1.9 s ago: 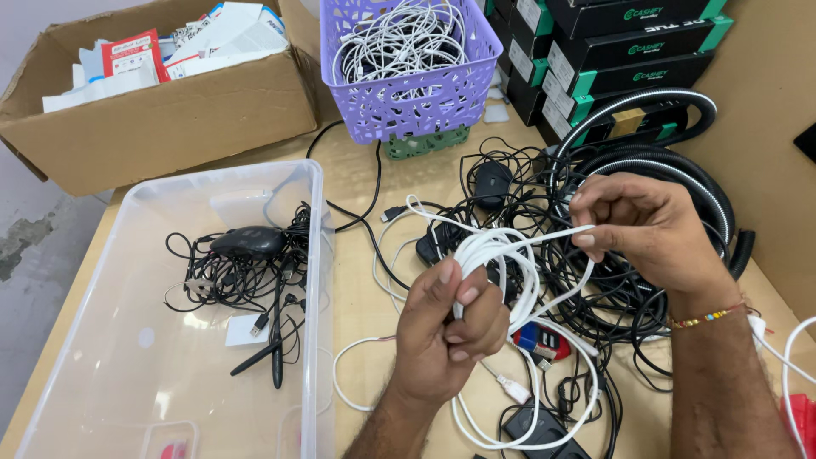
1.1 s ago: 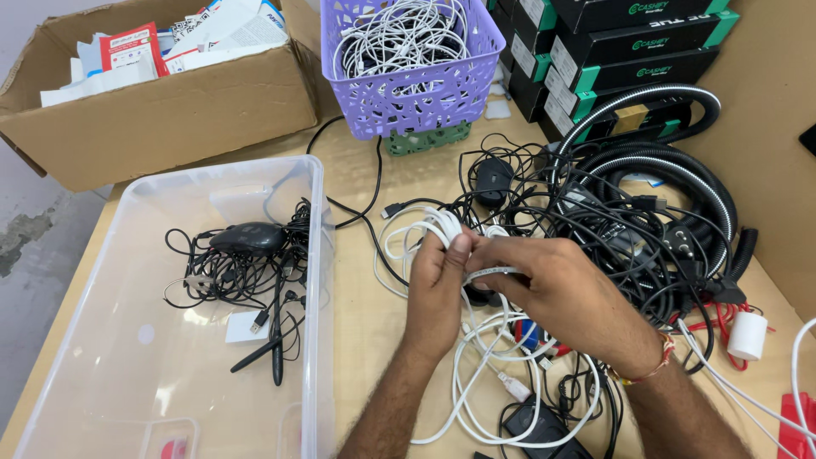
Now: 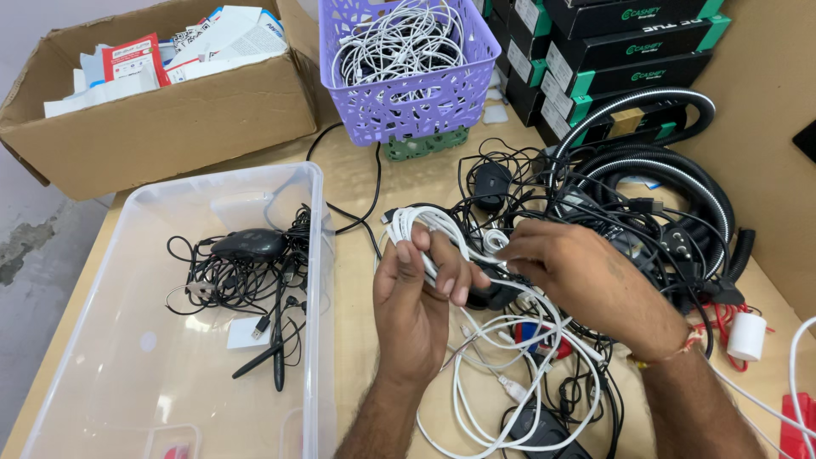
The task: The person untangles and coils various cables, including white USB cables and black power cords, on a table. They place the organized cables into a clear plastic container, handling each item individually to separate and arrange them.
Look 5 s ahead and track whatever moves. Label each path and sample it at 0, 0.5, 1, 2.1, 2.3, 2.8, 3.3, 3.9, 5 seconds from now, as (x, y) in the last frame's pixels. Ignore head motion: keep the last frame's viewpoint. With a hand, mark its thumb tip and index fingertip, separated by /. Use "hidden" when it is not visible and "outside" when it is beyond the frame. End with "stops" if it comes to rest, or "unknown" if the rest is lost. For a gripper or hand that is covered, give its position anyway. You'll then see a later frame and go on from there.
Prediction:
long white cable: (431, 240) (461, 247) (528, 303) (450, 248) (457, 260) (440, 251) (499, 272) (452, 245) (419, 232)
left hand: (399, 241)/(431, 247) (495, 255)/(477, 275) (516, 312)/(512, 348) (474, 255)/(462, 271) (504, 282)/(477, 288) (480, 257)/(470, 259) (485, 278)/(494, 304) (391, 239)/(424, 271) (454, 240)/(458, 239)
right hand: (514, 270)/(502, 257) (496, 303)/(506, 274) (594, 235)/(588, 220) (484, 293)/(481, 267) (505, 291)/(511, 264) (570, 294)/(514, 250) (582, 208)/(605, 174) (551, 200)/(554, 186) (517, 317)/(498, 294)

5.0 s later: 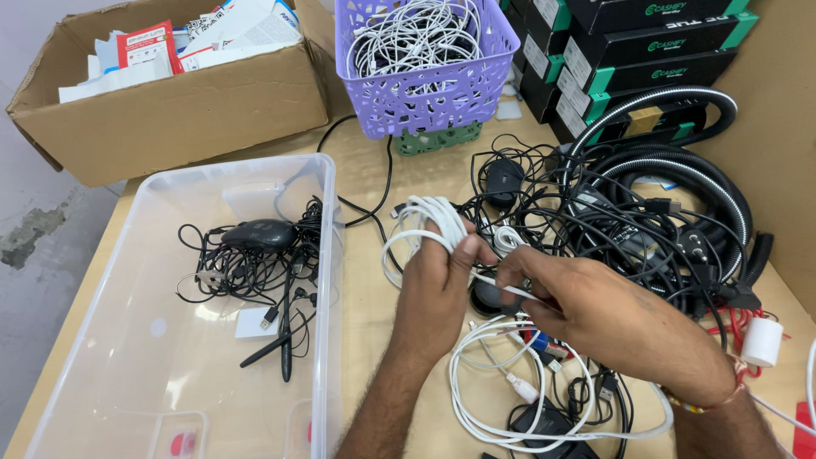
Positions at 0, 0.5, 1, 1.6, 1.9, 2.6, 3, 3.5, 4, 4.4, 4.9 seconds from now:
long white cable: (433, 227) (530, 284) (397, 228) (507, 259) (542, 275) (415, 233) (489, 249) (511, 262) (536, 317) (528, 274) (511, 267)
left hand: (470, 236)/(472, 235) (521, 291)/(525, 316) (364, 230)/(399, 223) (516, 260)/(525, 295) (529, 274)/(545, 316) (399, 232)/(425, 212) (509, 258)/(523, 269) (472, 244)/(496, 290) (538, 340)/(526, 363) (544, 292)/(536, 281) (506, 254)/(489, 232)
right hand: (532, 316)/(512, 292) (606, 213)/(588, 196) (520, 298)/(486, 273) (539, 270)/(541, 252) (563, 241)/(565, 230) (522, 304)/(489, 271) (547, 275)/(543, 255) (630, 217)/(619, 210) (550, 337)/(486, 244) (553, 290)/(520, 243) (531, 291)/(517, 250)

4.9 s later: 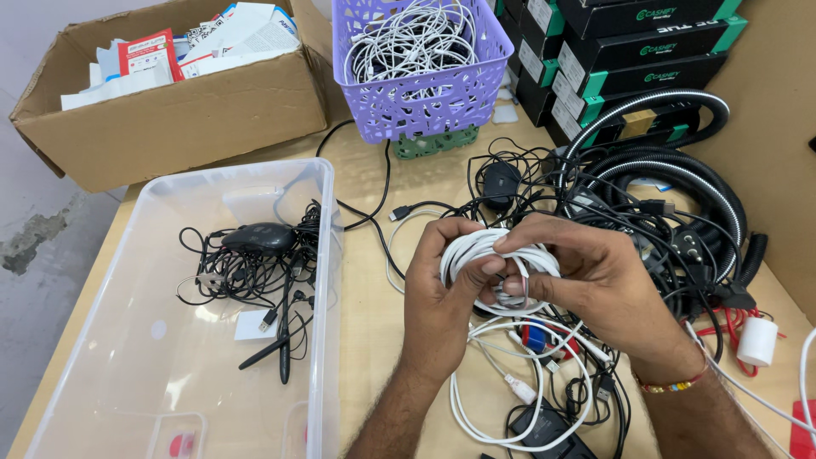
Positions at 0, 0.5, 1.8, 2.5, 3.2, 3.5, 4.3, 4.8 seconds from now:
long white cable: (500, 268) (497, 265) (270, 286) (279, 296) (288, 296) (267, 296) stops
small bundled white cable: (505, 244) (505, 244) (505, 244) (505, 244) (505, 244) (505, 244) (508, 247) (502, 262)
left hand: (497, 256)/(480, 234) (487, 257)/(482, 220) (223, 278)/(220, 255) (287, 318)/(252, 251) (280, 326)/(267, 254) (364, 367)/(359, 300) (519, 306)/(499, 264) (476, 286)/(462, 260)
right hand: (523, 292)/(509, 252) (529, 266)/(506, 216) (272, 265)/(297, 262) (280, 273)/(283, 275) (257, 253)/(263, 243) (469, 207)/(463, 196) (513, 254)/(520, 238) (510, 266)/(507, 244)

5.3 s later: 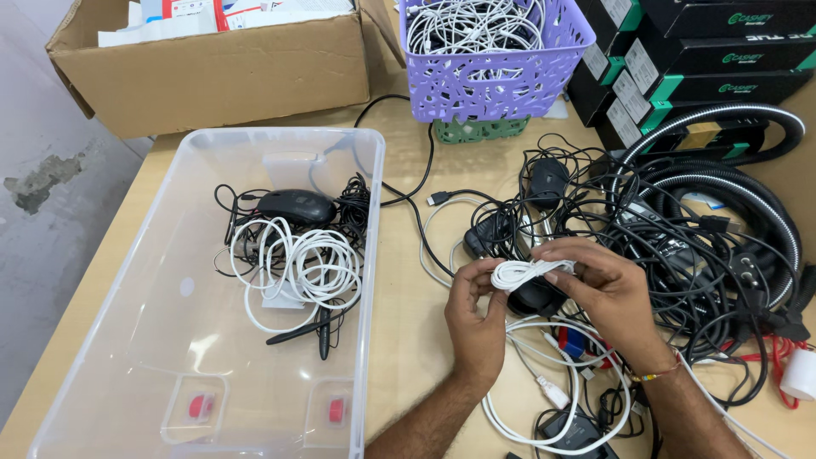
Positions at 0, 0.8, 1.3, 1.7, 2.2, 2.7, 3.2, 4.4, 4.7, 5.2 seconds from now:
small bundled white cable: (532, 272) (519, 132) (490, 74) stops
off-white USB cable: (431, 270) (431, 270) (431, 270) (431, 270) (431, 270) (531, 343) (556, 287) (548, 270) (520, 305) (546, 342)
left hand: (507, 288)/(497, 263) (490, 284)/(482, 266) (486, 284)/(480, 273) (490, 287)/(484, 271) (499, 289)/(502, 266) (487, 292)/(490, 263) (539, 294)/(535, 274) (572, 342)/(558, 320) (566, 324)/(557, 317) (597, 389)/(593, 416)
right hand: (551, 279)/(543, 259) (520, 140)/(530, 133) (508, 64)/(515, 47) (561, 235)/(551, 221) (590, 280)/(589, 267) (546, 371)/(552, 338) (592, 294)/(599, 283) (618, 294)/(611, 277) (562, 311)/(548, 292) (580, 299)/(556, 245)

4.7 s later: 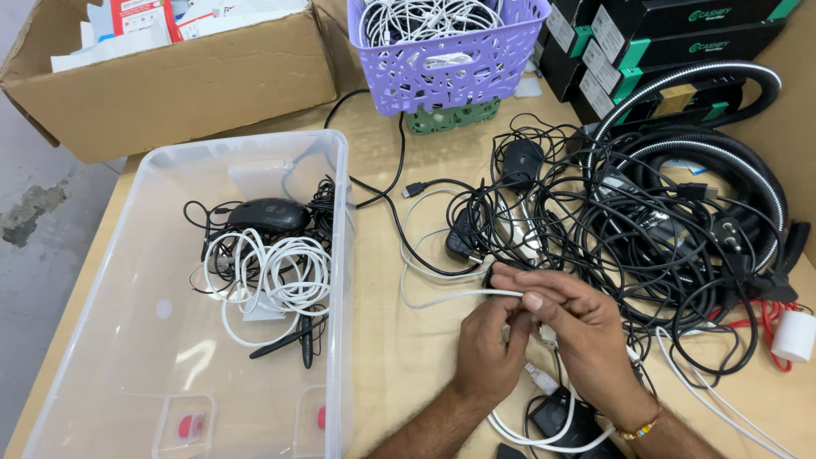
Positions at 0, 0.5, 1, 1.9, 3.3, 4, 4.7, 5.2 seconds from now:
off-white USB cable: (491, 293) (512, 329) (488, 335) (493, 267) (548, 231) (486, 238) (527, 258) (449, 276)
left hand: (536, 309)/(529, 301) (561, 372)/(562, 398) (475, 345)/(491, 375) (500, 300)/(490, 270) (465, 281)/(457, 287) (438, 238)/(458, 259) (566, 302)/(565, 271) (510, 276)/(526, 263)
right hand: (530, 296)/(516, 278) (541, 284)/(510, 233) (582, 289)/(576, 278) (518, 327)/(522, 312) (655, 208)/(678, 207) (598, 228)/(606, 221) (537, 321)/(541, 315) (504, 311)/(508, 291)

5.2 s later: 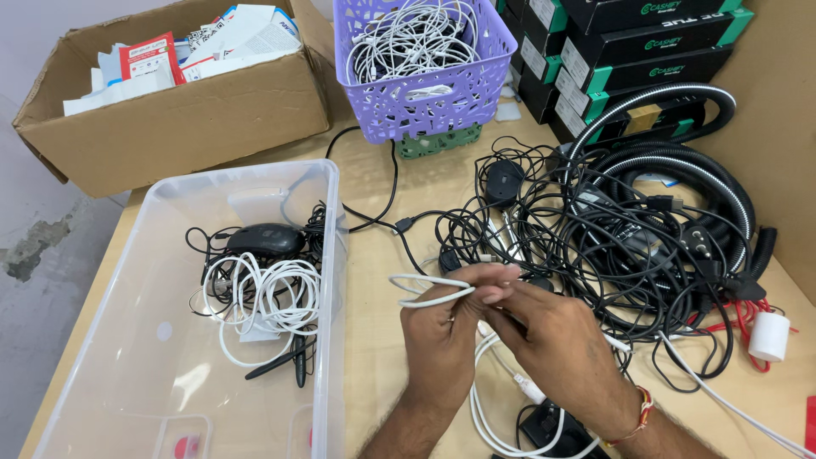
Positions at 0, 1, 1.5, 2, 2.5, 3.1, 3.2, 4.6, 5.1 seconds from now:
off-white USB cable: (440, 289) (420, 272) (453, 261) (520, 297) (460, 312) (161, 316) (159, 320) (256, 420) (210, 394)
left hand: (488, 284)/(503, 272) (353, 325)/(395, 347) (494, 284)/(476, 303) (467, 287)/(468, 337) (445, 315)/(472, 335) (178, 286)/(189, 266) (183, 294)/(189, 280) (262, 387)/(261, 304) (516, 441)/(516, 393)
right hand: (489, 318)/(492, 300) (570, 247)/(568, 239) (506, 300)/(506, 284) (593, 234)/(577, 213) (490, 305)/(473, 271) (223, 318)/(200, 267) (212, 329)/(195, 279) (264, 390)/(261, 351) (467, 274)/(462, 242)

